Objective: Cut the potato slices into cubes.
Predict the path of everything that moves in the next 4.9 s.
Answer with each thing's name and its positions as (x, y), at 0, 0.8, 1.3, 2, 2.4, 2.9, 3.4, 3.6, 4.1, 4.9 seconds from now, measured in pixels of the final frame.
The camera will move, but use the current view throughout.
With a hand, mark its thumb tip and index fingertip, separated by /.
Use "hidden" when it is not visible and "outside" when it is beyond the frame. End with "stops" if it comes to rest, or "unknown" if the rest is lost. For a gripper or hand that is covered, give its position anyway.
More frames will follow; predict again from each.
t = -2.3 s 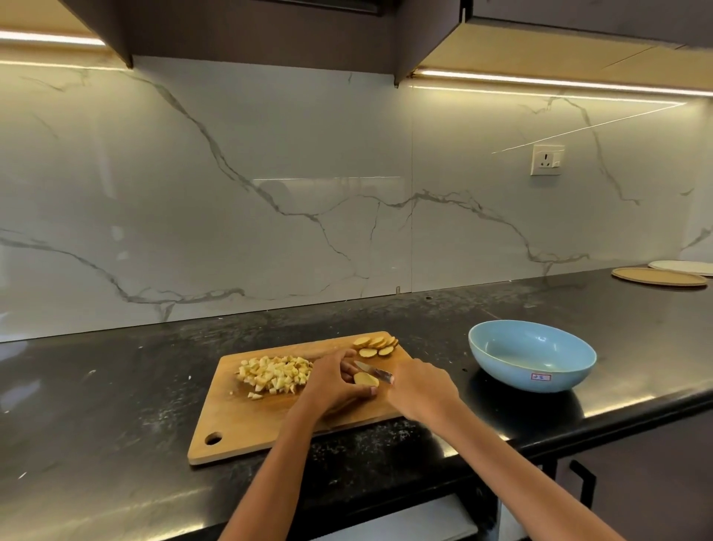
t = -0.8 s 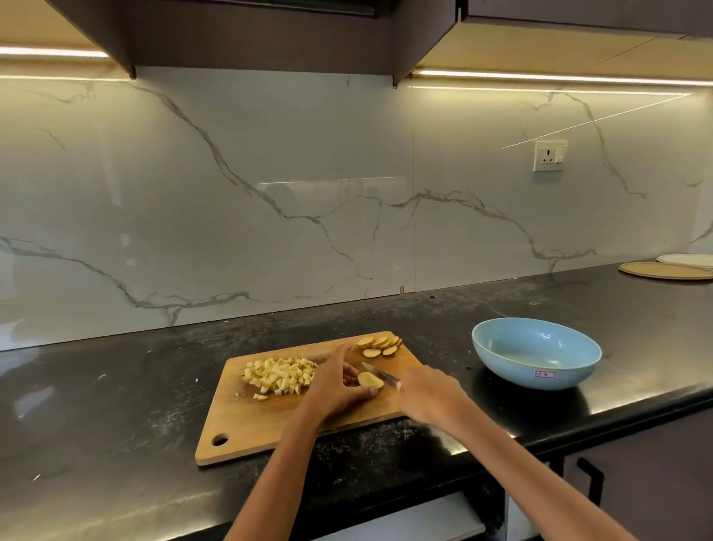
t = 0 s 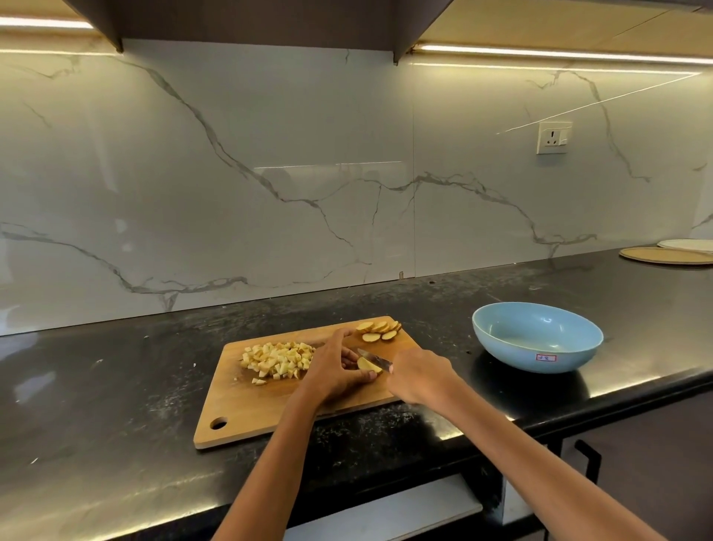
small knife with red handle: (381, 363) (401, 384) (385, 360) (373, 367) (381, 375) (394, 385) (417, 372) (409, 377) (391, 373) (422, 358)
left hand: (376, 369)/(354, 324) (377, 370)/(375, 357) (368, 364)/(344, 324) (368, 366)/(348, 324) (369, 367)/(356, 331) (367, 369)/(381, 348) (375, 370)/(383, 365) (386, 377)/(378, 352) (388, 380)/(379, 347) (351, 370)/(384, 350)
right hand: (392, 371)/(398, 378) (416, 402)/(420, 401) (397, 370)/(399, 382) (383, 387)/(387, 383) (393, 395)/(395, 394) (405, 405)/(409, 404) (435, 377)/(438, 382) (425, 385)/(431, 389) (398, 378)/(411, 384) (439, 367)/(444, 377)

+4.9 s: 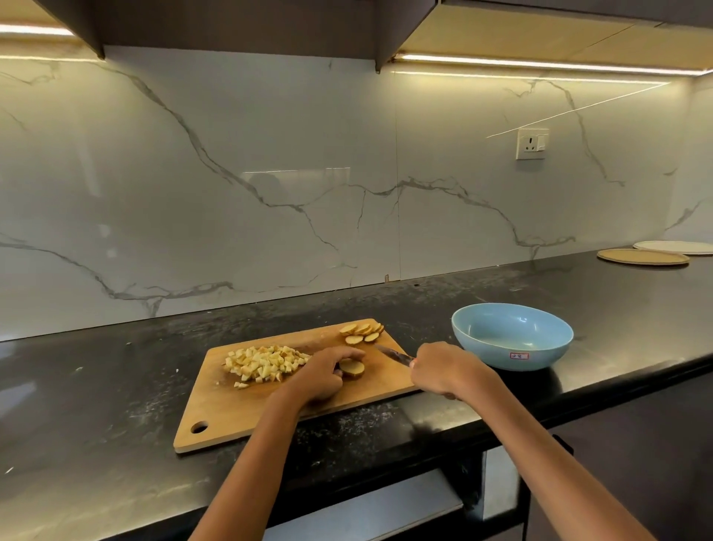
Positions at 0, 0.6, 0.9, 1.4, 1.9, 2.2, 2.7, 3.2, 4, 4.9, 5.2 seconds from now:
small knife with red handle: (401, 358) (378, 377) (377, 369) (365, 371) (369, 377) (368, 371) (360, 376) (375, 371) (361, 382) (354, 378) (360, 385)
left hand: (334, 372)/(366, 352) (355, 372)/(349, 347) (356, 370)/(346, 347) (354, 373)/(345, 350) (353, 372)/(344, 350) (353, 373)/(341, 344) (353, 373)/(341, 349) (353, 374)/(337, 342) (348, 375)/(336, 349) (344, 377)/(333, 356) (345, 378)/(334, 357)
right hand: (417, 367)/(422, 377) (385, 395)/(391, 393) (387, 378)/(391, 386) (374, 383)/(381, 395) (378, 405)/(383, 398) (375, 388)/(382, 390) (371, 400)/(375, 394) (384, 386)/(387, 394) (372, 410)/(374, 407) (364, 391)/(370, 401) (372, 411)/(372, 410)

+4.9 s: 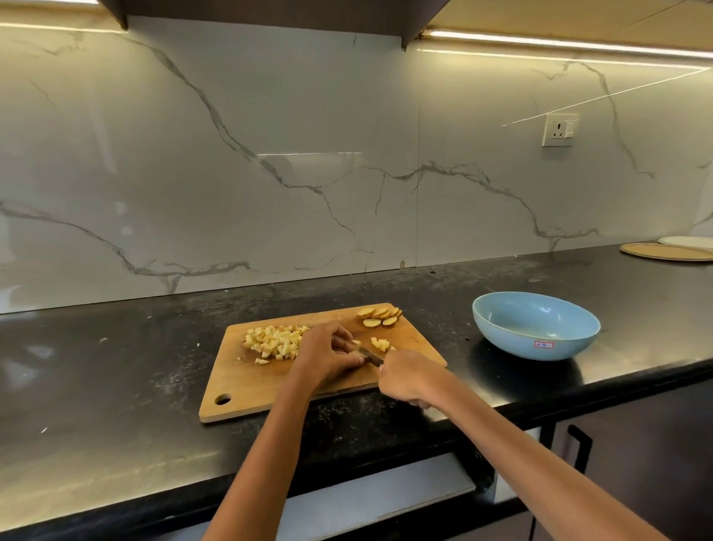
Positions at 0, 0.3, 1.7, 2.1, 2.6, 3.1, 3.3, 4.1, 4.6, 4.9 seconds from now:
small knife with red handle: (374, 359) (380, 367) (385, 355) (371, 363) (367, 367) (385, 349) (381, 349) (401, 310) (378, 262) (386, 260)
small stack of potato slices: (367, 348) (369, 348) (371, 349) (372, 346) (370, 347) (373, 347) (373, 347) (375, 349) (361, 339) (314, 347)
left hand: (363, 358)/(352, 337) (364, 359)/(354, 338) (356, 361)/(349, 338) (352, 361)/(346, 344) (352, 361)/(351, 349) (341, 348)/(353, 323) (340, 352)/(377, 318) (361, 324)/(363, 312) (375, 334)/(370, 335) (319, 311)/(318, 315)
right hand: (385, 372)/(389, 383) (392, 393)/(391, 392) (396, 371)/(399, 378) (386, 375)/(388, 387) (384, 389)/(381, 389) (395, 352)/(400, 353) (389, 345)/(397, 346) (413, 316)/(422, 340) (385, 275)/(378, 294) (393, 274)/(386, 290)

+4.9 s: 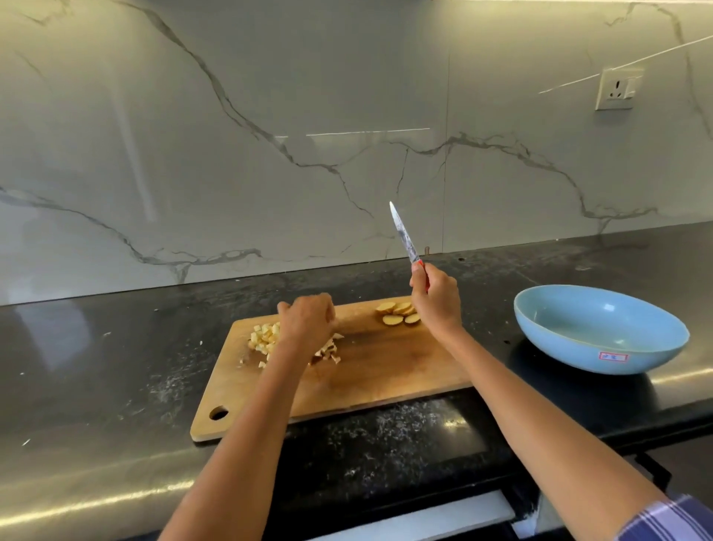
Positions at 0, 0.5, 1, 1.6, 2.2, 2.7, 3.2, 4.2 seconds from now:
small knife with red handle: (410, 248) (418, 251) (415, 251) (416, 250) (436, 253) (415, 341) (405, 347) (437, 344)
small stack of potato slices: hidden hidden hidden (387, 308) (389, 346) stops
left hand: (332, 307)/(331, 311) (342, 357)/(344, 343) (362, 303)/(360, 289) (393, 319)/(393, 288) (408, 361)/(392, 332) (400, 353)/(375, 309) (398, 356)/(375, 313) (399, 354)/(401, 333)
right hand: (418, 264)/(410, 283) (426, 266)/(417, 286) (423, 267)/(414, 285) (423, 264)/(415, 282) (438, 269)/(428, 276) (426, 345)/(429, 359) (415, 357)/(422, 370) (458, 346)/(477, 363)

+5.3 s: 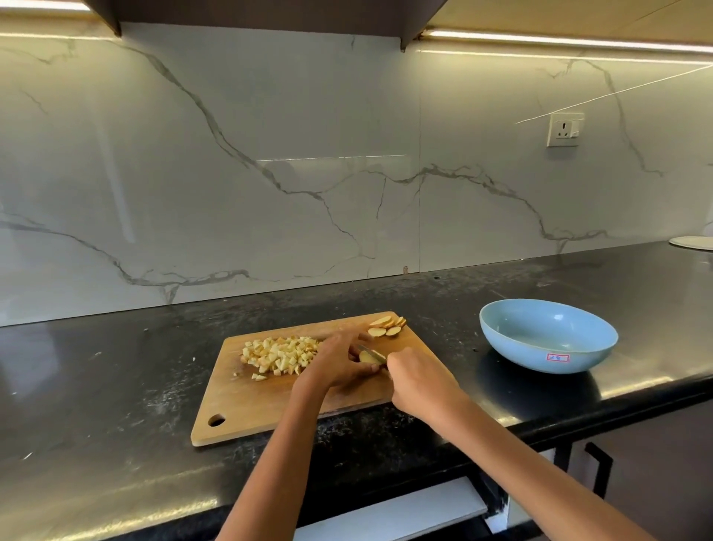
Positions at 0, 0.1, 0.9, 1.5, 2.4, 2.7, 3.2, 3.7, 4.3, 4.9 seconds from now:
small knife with red handle: (381, 358) (387, 365) (382, 357) (376, 360) (377, 361) (379, 362) (380, 372) (388, 367) (392, 370) (412, 364)
left hand: (379, 364)/(373, 338) (379, 363)/(377, 348) (375, 363)/(356, 322) (373, 364)/(370, 338) (360, 357)/(351, 333) (360, 358)/(353, 334) (362, 360)/(357, 336) (364, 357)/(361, 333) (362, 357)/(372, 343) (355, 360)/(368, 351)
right hand: (395, 375)/(390, 370) (402, 385)/(395, 378) (393, 360)/(396, 374) (393, 374)/(388, 371) (392, 366)/(394, 373) (393, 368)/(395, 372) (398, 391)/(390, 384) (400, 372)/(404, 377) (402, 376)/(404, 377) (430, 364)/(447, 381)

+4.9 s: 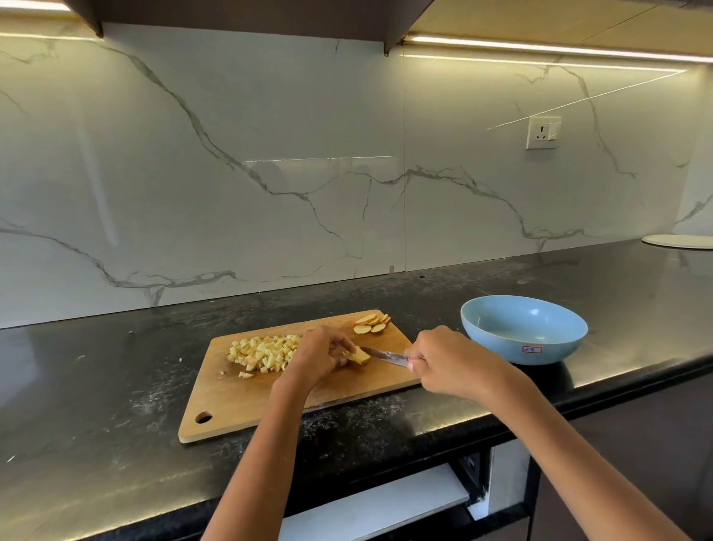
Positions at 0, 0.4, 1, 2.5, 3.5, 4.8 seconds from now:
small knife with red handle: (394, 358) (401, 352) (403, 355) (377, 362) (368, 358) (365, 359)
left hand: (342, 358)/(354, 348) (369, 359)/(367, 342) (350, 358)/(377, 347) (352, 358)/(357, 339) (358, 361)/(354, 341) (357, 360)/(349, 345)
right hand: (412, 358)/(427, 374) (417, 354)/(431, 367) (418, 358)/(431, 371) (388, 375)/(384, 375) (384, 373)/(378, 371) (376, 372)/(376, 373)

